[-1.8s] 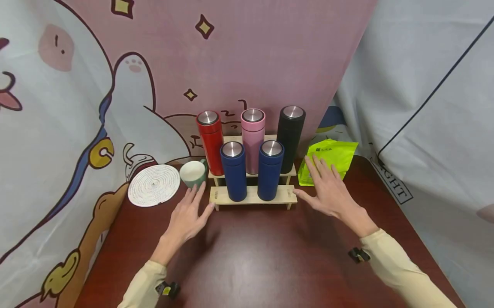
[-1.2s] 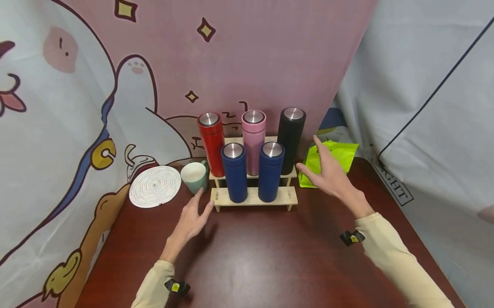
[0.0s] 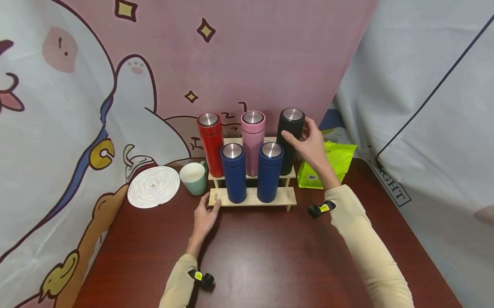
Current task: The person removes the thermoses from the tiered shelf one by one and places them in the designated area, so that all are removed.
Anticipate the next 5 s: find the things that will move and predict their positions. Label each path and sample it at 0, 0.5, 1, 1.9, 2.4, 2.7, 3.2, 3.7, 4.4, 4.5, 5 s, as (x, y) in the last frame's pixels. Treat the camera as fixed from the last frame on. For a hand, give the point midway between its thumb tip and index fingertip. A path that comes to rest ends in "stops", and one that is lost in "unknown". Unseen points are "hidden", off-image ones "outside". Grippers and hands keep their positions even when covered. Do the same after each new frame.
black thermos: (289, 139) (288, 140) (291, 140) (312, 152) (327, 162) (334, 169) (348, 178) (362, 184) (384, 184) stops
right hand: (297, 125) (296, 122) (299, 122) (325, 133) (340, 141) (350, 149) (365, 160) (382, 166) (407, 167) stops

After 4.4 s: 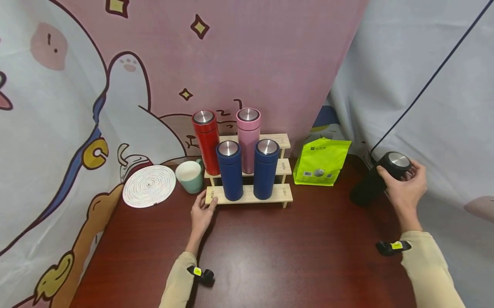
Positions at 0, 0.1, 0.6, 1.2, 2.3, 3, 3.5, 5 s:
pink thermos: (248, 138) (248, 138) (248, 138) (248, 138) (248, 138) (248, 138) (248, 138) (263, 132)
right hand: (401, 163) (401, 163) (401, 160) (396, 134) (331, 115) (295, 115) (272, 114) (270, 117)

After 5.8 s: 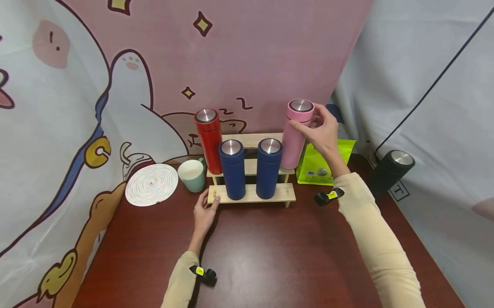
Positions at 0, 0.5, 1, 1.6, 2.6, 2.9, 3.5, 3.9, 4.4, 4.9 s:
pink thermos: (296, 134) (314, 137) (333, 141) (348, 153) (350, 175) (351, 177) (352, 179) stops
right hand: (305, 113) (327, 114) (349, 118) (363, 131) (366, 157) (366, 161) (366, 162) (367, 147) (351, 128) (327, 115)

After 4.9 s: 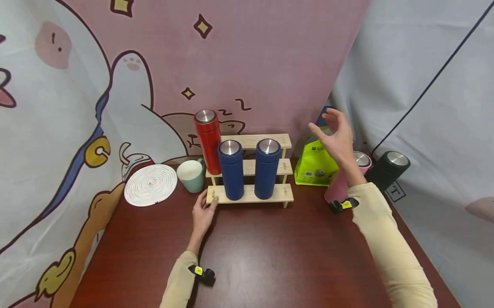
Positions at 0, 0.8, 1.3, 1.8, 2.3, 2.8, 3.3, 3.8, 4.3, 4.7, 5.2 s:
red thermos: (209, 142) (209, 142) (209, 142) (209, 142) (209, 142) (209, 143) (213, 141) (224, 132) (237, 129) (251, 130) (267, 126)
right hand: (324, 117) (290, 106) (271, 98) (237, 99) (216, 105) (211, 121) (215, 118) (227, 111) (242, 106) (257, 104) (273, 103)

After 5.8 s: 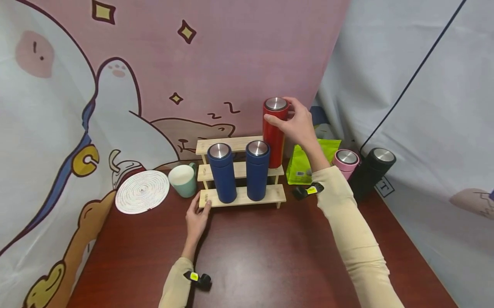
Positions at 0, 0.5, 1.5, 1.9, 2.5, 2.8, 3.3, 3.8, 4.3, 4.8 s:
red thermos: (274, 133) (287, 140) (307, 161) (309, 171) (306, 178) (307, 179) (302, 179) stops
right hand: (280, 108) (295, 114) (320, 138) (321, 151) (319, 160) (320, 162) (322, 152) (305, 133) (278, 137) (261, 147)

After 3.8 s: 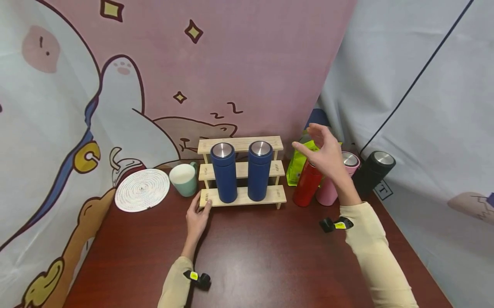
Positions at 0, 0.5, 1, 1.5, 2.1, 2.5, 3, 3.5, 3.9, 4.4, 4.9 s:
navy blue thermos: (259, 171) (259, 171) (258, 171) (259, 172) (272, 177) (291, 179) (315, 186) (333, 192) (345, 195) (358, 200) (372, 200)
right hand: (308, 135) (281, 138) (264, 147) (261, 154) (278, 160) (301, 160) (328, 166) (348, 170) (361, 174) (377, 179) (390, 180)

